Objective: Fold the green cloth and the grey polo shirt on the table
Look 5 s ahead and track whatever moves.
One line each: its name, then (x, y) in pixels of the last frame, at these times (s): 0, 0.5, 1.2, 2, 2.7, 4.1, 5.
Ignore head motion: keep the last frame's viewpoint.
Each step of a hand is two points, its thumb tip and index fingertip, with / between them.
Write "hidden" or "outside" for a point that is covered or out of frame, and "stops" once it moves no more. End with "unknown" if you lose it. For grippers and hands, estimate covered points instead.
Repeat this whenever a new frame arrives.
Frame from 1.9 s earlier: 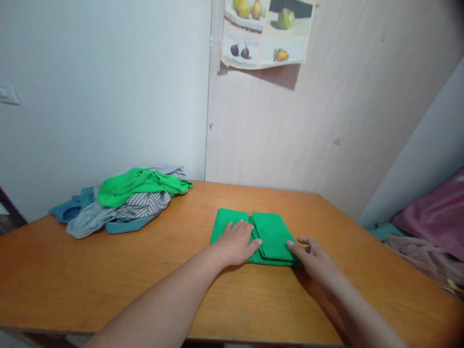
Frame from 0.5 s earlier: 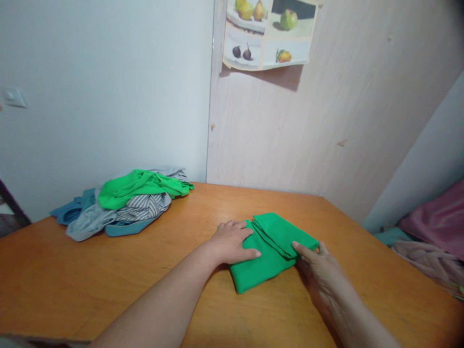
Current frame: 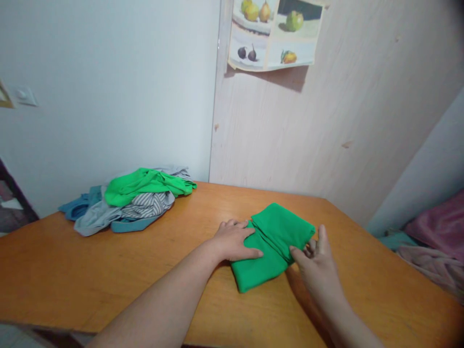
folded green cloth: (270, 246) (247, 246) (244, 250) (250, 252) (252, 251) (249, 245) (247, 246)
right hand: (290, 243)/(320, 228) (270, 274)/(262, 249) (265, 289)/(246, 271) (282, 275)/(269, 257) (301, 258)/(294, 245) (283, 244)/(278, 235) (280, 245)/(278, 249)

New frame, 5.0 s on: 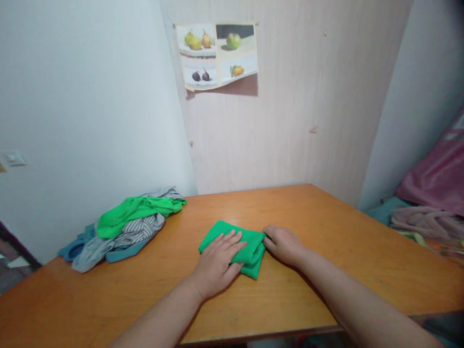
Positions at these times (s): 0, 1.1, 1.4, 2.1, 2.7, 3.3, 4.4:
folded green cloth: (233, 246) (234, 246) (234, 246) (235, 246) (247, 250) stops
left hand: (240, 265)/(248, 245) (242, 267)/(250, 244) (241, 269)/(251, 246) (248, 276)/(251, 249) (221, 242)/(228, 241) (215, 246)/(220, 238) (220, 243)/(229, 241)
right hand: (265, 238)/(265, 242) (264, 239)/(264, 241) (266, 240)/(265, 241) (252, 263)/(254, 238) (272, 250)/(267, 235) (246, 240)/(256, 225) (241, 242)/(253, 226)

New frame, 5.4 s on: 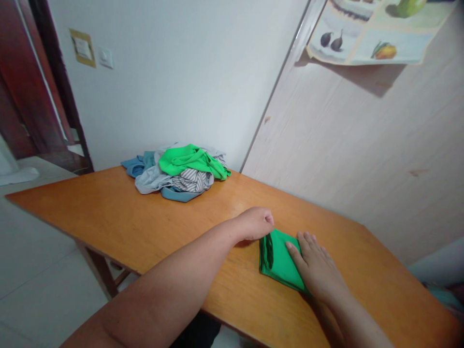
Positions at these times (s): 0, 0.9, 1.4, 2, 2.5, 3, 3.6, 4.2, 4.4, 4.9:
folded green cloth: (286, 261) (291, 264) (288, 255) (291, 257) (299, 259) (301, 267) (358, 296) outside outside outside
left hand: (269, 230)/(272, 231) (312, 244)/(304, 235) (307, 260)/(289, 235) unknown
right hand: (288, 248)/(299, 236) (294, 250)/(298, 236) (290, 248)/(295, 235) (305, 258)/(308, 244) (345, 297)/(329, 280) (330, 310)/(322, 299) outside/(405, 316) outside outside outside

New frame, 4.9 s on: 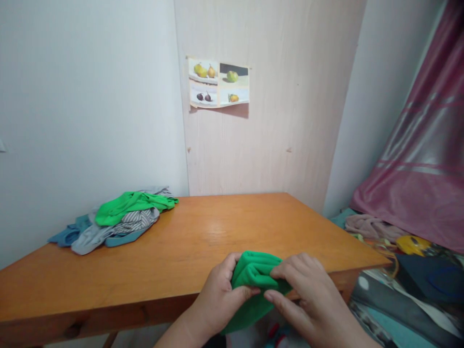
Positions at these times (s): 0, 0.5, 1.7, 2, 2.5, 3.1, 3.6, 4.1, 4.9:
folded green cloth: (255, 288) (253, 297) (255, 313) (257, 314) (254, 308) (251, 311) (250, 312) (254, 314) (274, 317)
left hand: (257, 289)/(256, 264) (265, 301)/(260, 279) (261, 299)/(263, 279) (262, 301)/(262, 284) (248, 282)/(250, 277) (238, 276)/(242, 272) (238, 271)/(243, 270) (258, 286)/(257, 283) (272, 312)/(269, 296)
right hand: (271, 298)/(273, 287) (261, 299)/(268, 304) (267, 302)/(263, 261) (265, 297)/(262, 290) (273, 325)/(266, 270) (268, 302)/(270, 300) (274, 294)/(267, 291) (270, 303)/(266, 289) (277, 288)/(275, 275)

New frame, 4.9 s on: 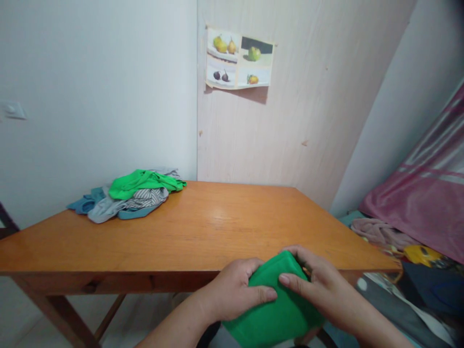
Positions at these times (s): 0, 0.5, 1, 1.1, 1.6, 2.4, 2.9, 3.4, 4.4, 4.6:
folded green cloth: (277, 302) (286, 286) (288, 287) (287, 287) (271, 245) (248, 234) stops
left hand: (275, 297)/(272, 282) (257, 282)/(261, 277) (257, 271)/(247, 273) (256, 268)/(247, 265) (240, 242)/(251, 233) (234, 256)/(232, 250) (259, 227)/(254, 218) (258, 238)/(252, 220) (255, 238)/(242, 221) (256, 239)/(243, 220)
right hand: (283, 277)/(280, 264) (309, 261)/(301, 252) (313, 254)/(301, 249) (313, 255)/(303, 249) (298, 238)/(292, 226) (276, 256)/(269, 243) (278, 257)/(268, 242) (276, 235)/(270, 225) (252, 227)/(253, 220) (253, 227)/(254, 220)

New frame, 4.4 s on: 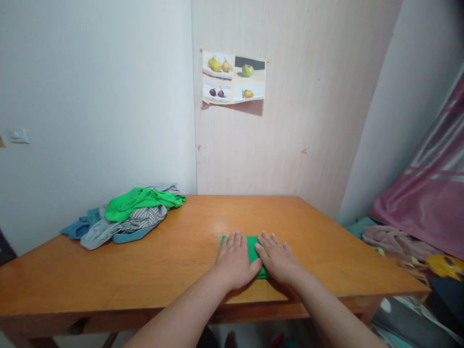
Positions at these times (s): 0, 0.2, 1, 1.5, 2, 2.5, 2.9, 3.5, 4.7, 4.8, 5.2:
folded green cloth: (253, 255) (253, 255) (253, 257) (241, 259) (244, 262) (246, 265) (245, 265) (243, 263) (250, 256) stops
left hand: (261, 259)/(246, 239) (262, 260)/(247, 237) (263, 262)/(252, 239) (241, 254)/(237, 238) (228, 225)/(229, 231) (230, 230)/(230, 236) (234, 244)/(235, 245) (236, 257)/(241, 240) (248, 259)/(251, 240) (248, 260)/(250, 240) (249, 267)/(252, 243)
right hand: (256, 246)/(258, 237) (257, 246)/(258, 237) (251, 232)/(251, 226) (239, 247)/(247, 235) (241, 252)/(249, 237) (249, 259)/(251, 240) (247, 259)/(251, 240) (242, 253)/(249, 238) (264, 231)/(260, 225) (275, 225)/(272, 222) (262, 243)/(263, 233)

